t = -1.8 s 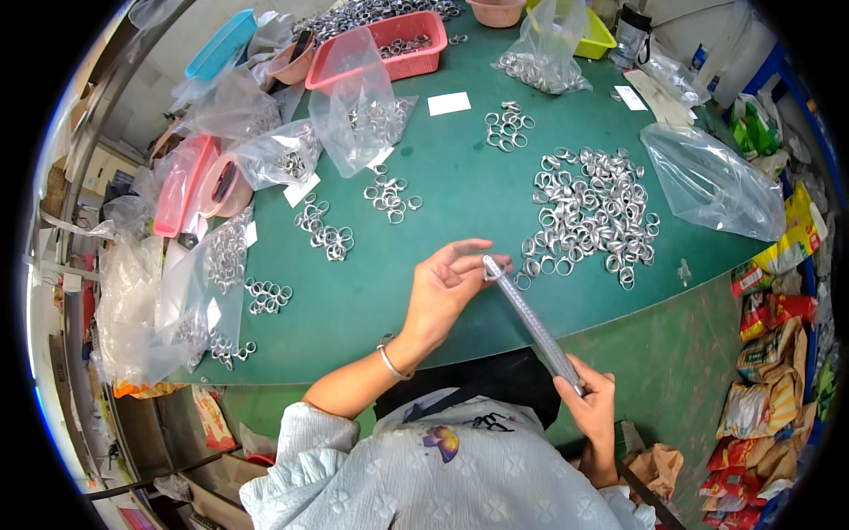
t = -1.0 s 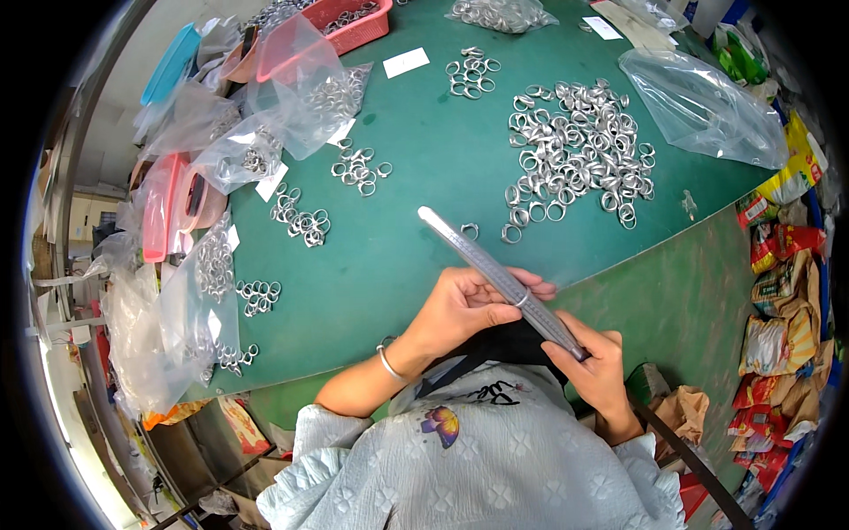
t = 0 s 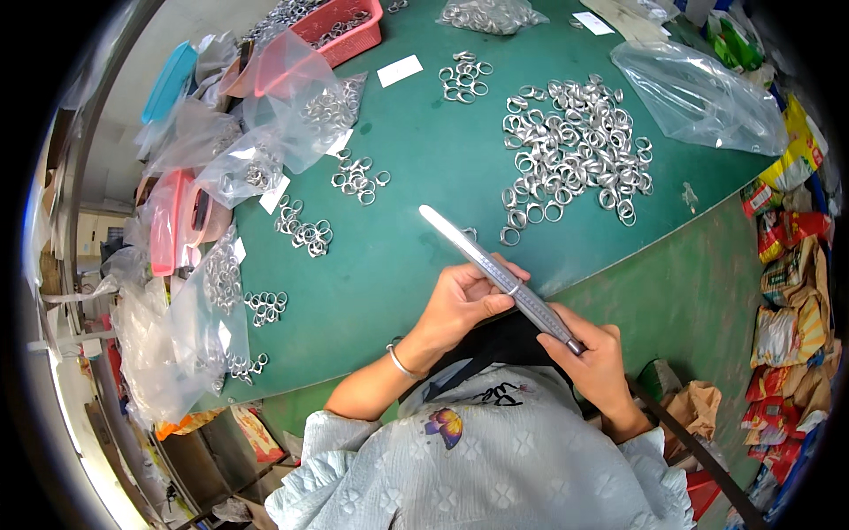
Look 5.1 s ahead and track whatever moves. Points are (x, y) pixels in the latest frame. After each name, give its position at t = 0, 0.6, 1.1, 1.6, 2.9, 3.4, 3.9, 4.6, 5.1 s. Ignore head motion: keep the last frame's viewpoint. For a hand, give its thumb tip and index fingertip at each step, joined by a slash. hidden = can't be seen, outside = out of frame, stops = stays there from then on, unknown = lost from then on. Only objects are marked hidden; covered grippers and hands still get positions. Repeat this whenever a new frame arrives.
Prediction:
tapered metal ring sizing stick: (503, 278) (515, 262) (526, 275) (521, 270) (534, 266) (530, 261) (509, 271) (484, 295) (468, 312)
silver ring: (515, 289) (513, 264) (391, 224) (333, 245) (331, 244) (331, 244) hidden hidden hidden
silver ring: (470, 235) (470, 235) (470, 235) (470, 235) (445, 230) (395, 233) (354, 236) (387, 256) (473, 323)
left hand: (512, 302)/(522, 277) (511, 275)/(518, 253) (400, 233)/(399, 210) (344, 252)/(327, 236) (459, 239)/(446, 218) (336, 257)/(328, 236) (362, 243)/(349, 227) (392, 271)/(382, 244) (477, 347)/(477, 305)
right hand: (545, 338)/(548, 307) (552, 321)/(560, 293) (559, 332)/(560, 305) (558, 328)/(558, 305) (567, 325)/(568, 301) (562, 320)/(562, 296) (545, 328)/(545, 302) (535, 349)/(533, 319) (528, 360)/(526, 324)

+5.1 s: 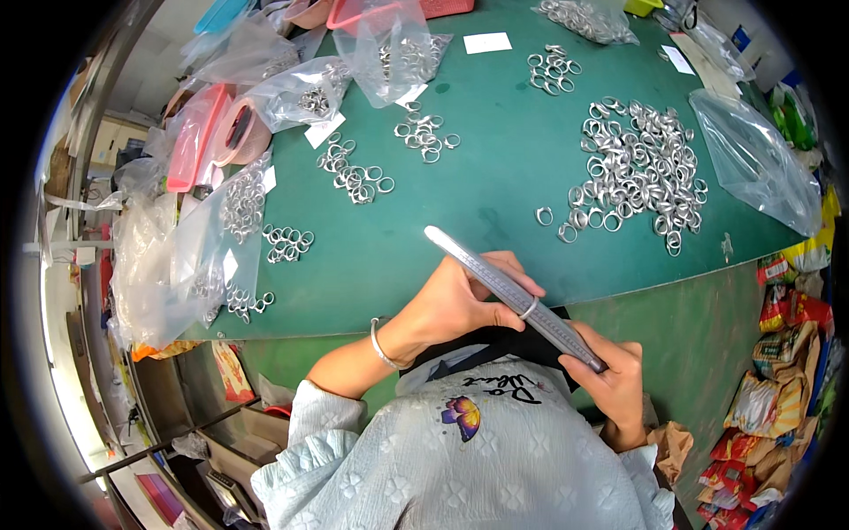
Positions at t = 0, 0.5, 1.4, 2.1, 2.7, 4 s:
tapered metal ring sizing stick: (516, 297) (511, 299) (511, 302) (512, 297) (551, 282) (559, 282)
silver ring: (529, 309) (530, 315) (528, 317) (526, 307) (371, 191) hidden
silver ring: (544, 216) (544, 216) (544, 216) (544, 216) (544, 216) (557, 278)
left hand: (527, 333)/(534, 291) (527, 343)/(534, 300) (528, 344)/(535, 304) (527, 332)/(534, 294) (384, 200)/(378, 179) (547, 286)/(558, 267)
right hand: (563, 358)/(570, 323) (559, 365)/(566, 325) (559, 363)/(563, 328) (555, 356)/(562, 320) (580, 339)/(585, 313) (590, 348)/(598, 318)

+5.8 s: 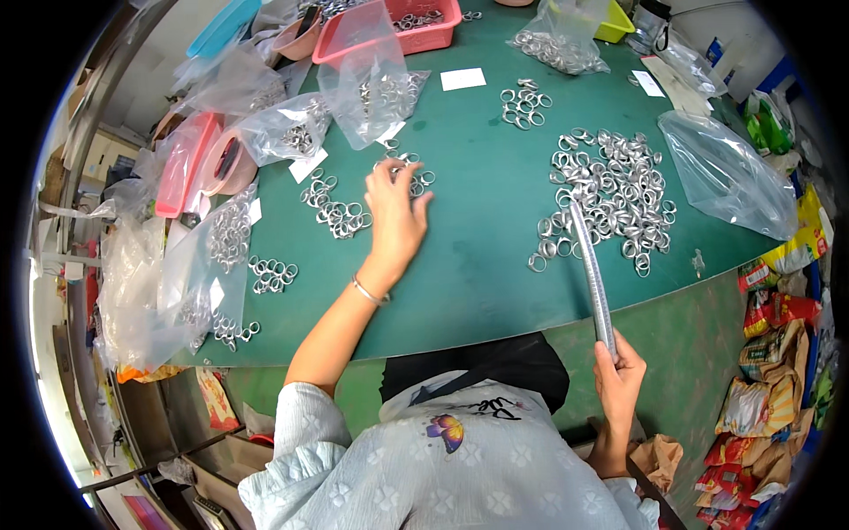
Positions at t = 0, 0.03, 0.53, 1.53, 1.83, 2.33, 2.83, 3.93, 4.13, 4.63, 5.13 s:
tapered metal ring sizing stick: (596, 280) (598, 280) (587, 288) (527, 311) (524, 311) (518, 318) (518, 308) (542, 298) (590, 272) (595, 270) (522, 299)
silver ring: (536, 262) (536, 262) (523, 253) (538, 325) (536, 324) (537, 332) (525, 318) (318, 279) (298, 274) stops
silver ring: hidden hidden (524, 226) (524, 226) (524, 226) (524, 226) (524, 226) (524, 226) (524, 226) (507, 218) (455, 239)
left hand: (429, 197)/(424, 170) (444, 208)/(441, 181) (519, 261)/(519, 238) (532, 336)/(541, 313) (531, 336)/(540, 311) (535, 351)/(540, 318) (525, 328)/(531, 307) (332, 274)/(312, 252) (446, 270)/(446, 237) (511, 230)/(514, 211) (451, 247)/(461, 217)
right hand: (596, 345)/(601, 324) (597, 344)/(602, 323) (590, 351)/(593, 331) (557, 378)/(566, 346) (557, 378)/(565, 345) (554, 380)/(562, 346) (550, 368)/(558, 336) (562, 355)/(569, 334) (589, 341)/(593, 320) (590, 343)/(595, 321) (545, 364)/(548, 340)

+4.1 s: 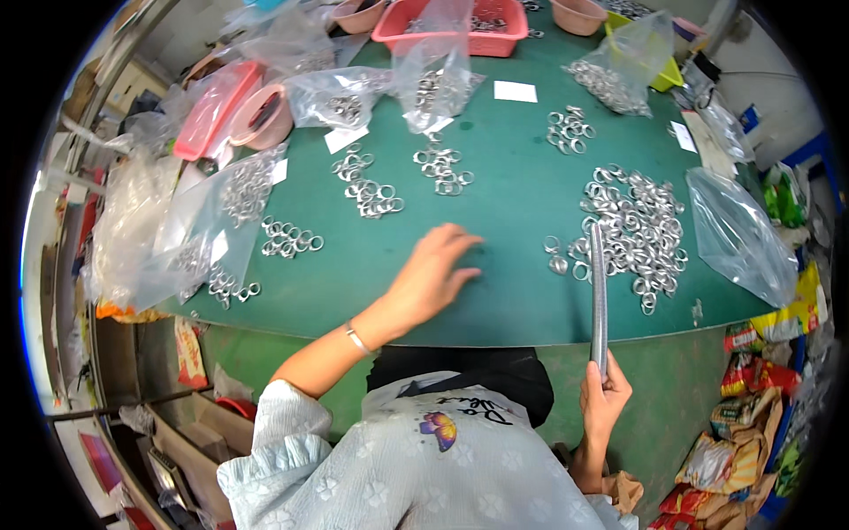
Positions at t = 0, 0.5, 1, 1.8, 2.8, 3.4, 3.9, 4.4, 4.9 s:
tapered metal ring sizing stick: (600, 301) (605, 300) (533, 313) (529, 320) (516, 325) (516, 326) (515, 322) (524, 304) (520, 275)
silver ring: (552, 245) (537, 234) (494, 242) (542, 339) (541, 341) (540, 341) (536, 338) (548, 331) (521, 314)
left hand: (468, 271)/(476, 239) (537, 245)/(543, 229) (487, 248)/(499, 223) (533, 348)/(547, 330) (531, 358)/(542, 334) (533, 359)/(542, 333) (526, 353)/(537, 332) (540, 350)/(554, 321) (518, 334)/(537, 301)
right hand: (587, 365)/(593, 347) (587, 368)/(595, 348) (543, 379)/(549, 357) (543, 385)/(554, 361) (539, 388)/(554, 357) (538, 388)/(552, 358) (539, 387)/(549, 358) (547, 384)/(557, 350) (537, 369)/(548, 329)

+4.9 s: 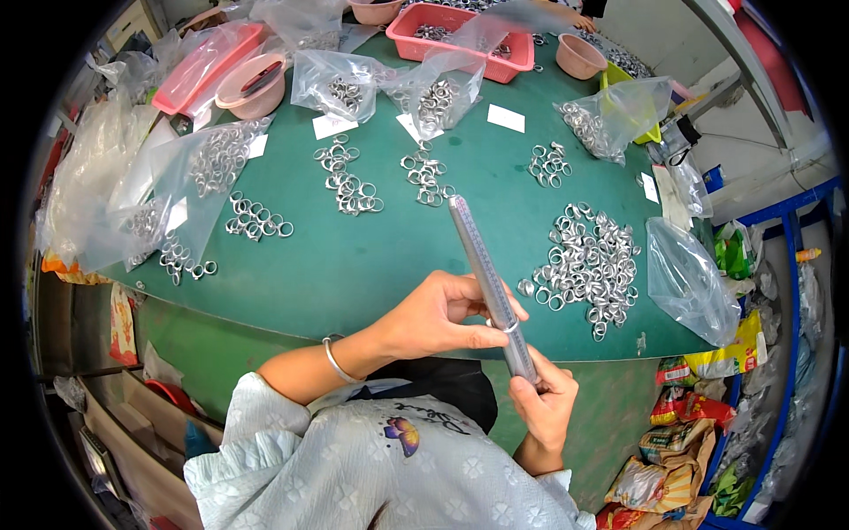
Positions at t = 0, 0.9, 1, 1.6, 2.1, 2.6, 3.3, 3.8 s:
tapered metal ring sizing stick: (496, 291) (503, 301) (503, 301) (517, 288) (512, 293) (509, 294) (497, 295) (497, 312)
silver ring: (509, 326) (511, 339) (510, 339) (517, 330) (514, 329) (510, 323) (506, 317) (473, 252)

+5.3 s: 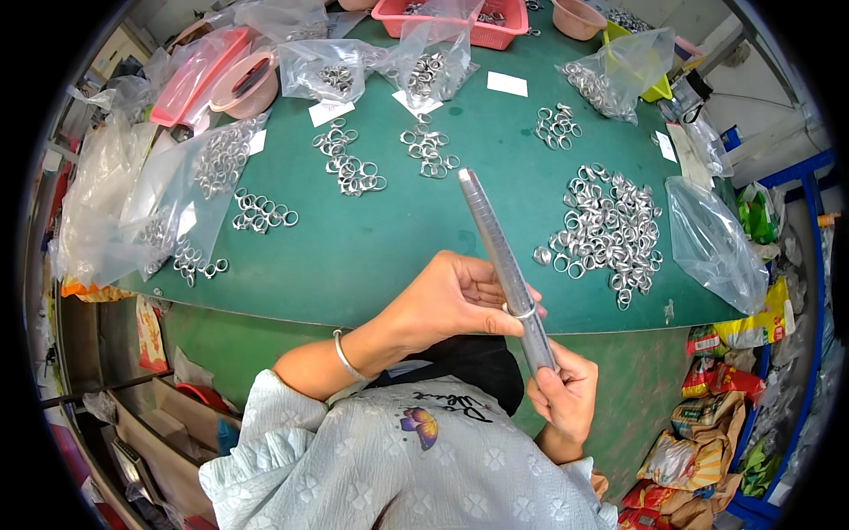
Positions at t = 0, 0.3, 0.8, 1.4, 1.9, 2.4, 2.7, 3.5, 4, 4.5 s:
tapered metal ring sizing stick: (512, 276) (509, 275) (503, 272) (499, 274) (459, 295) (453, 297) (453, 297) (487, 272) (497, 266) (538, 256)
silver ring: (523, 313) (521, 314) (516, 304) (517, 300) (493, 319) (486, 321) (488, 321) (505, 284) (477, 205) hidden
left hand: (521, 334)/(531, 295) (517, 332)/(528, 297) (513, 325)/(528, 291) (506, 307)/(523, 284) (488, 339)/(494, 296) (477, 343)/(486, 297) (480, 343)/(489, 298) (501, 298)/(507, 262) (484, 225)/(498, 214) outside
right hand: (532, 371)/(528, 332) (527, 371)/(527, 334) (521, 369)/(527, 331) (534, 365)/(525, 329) (534, 374)/(511, 343) (525, 377)/(508, 342) (522, 379)/(512, 339) (521, 348)/(518, 319) (526, 337)/(525, 305) (552, 326)/(548, 301)

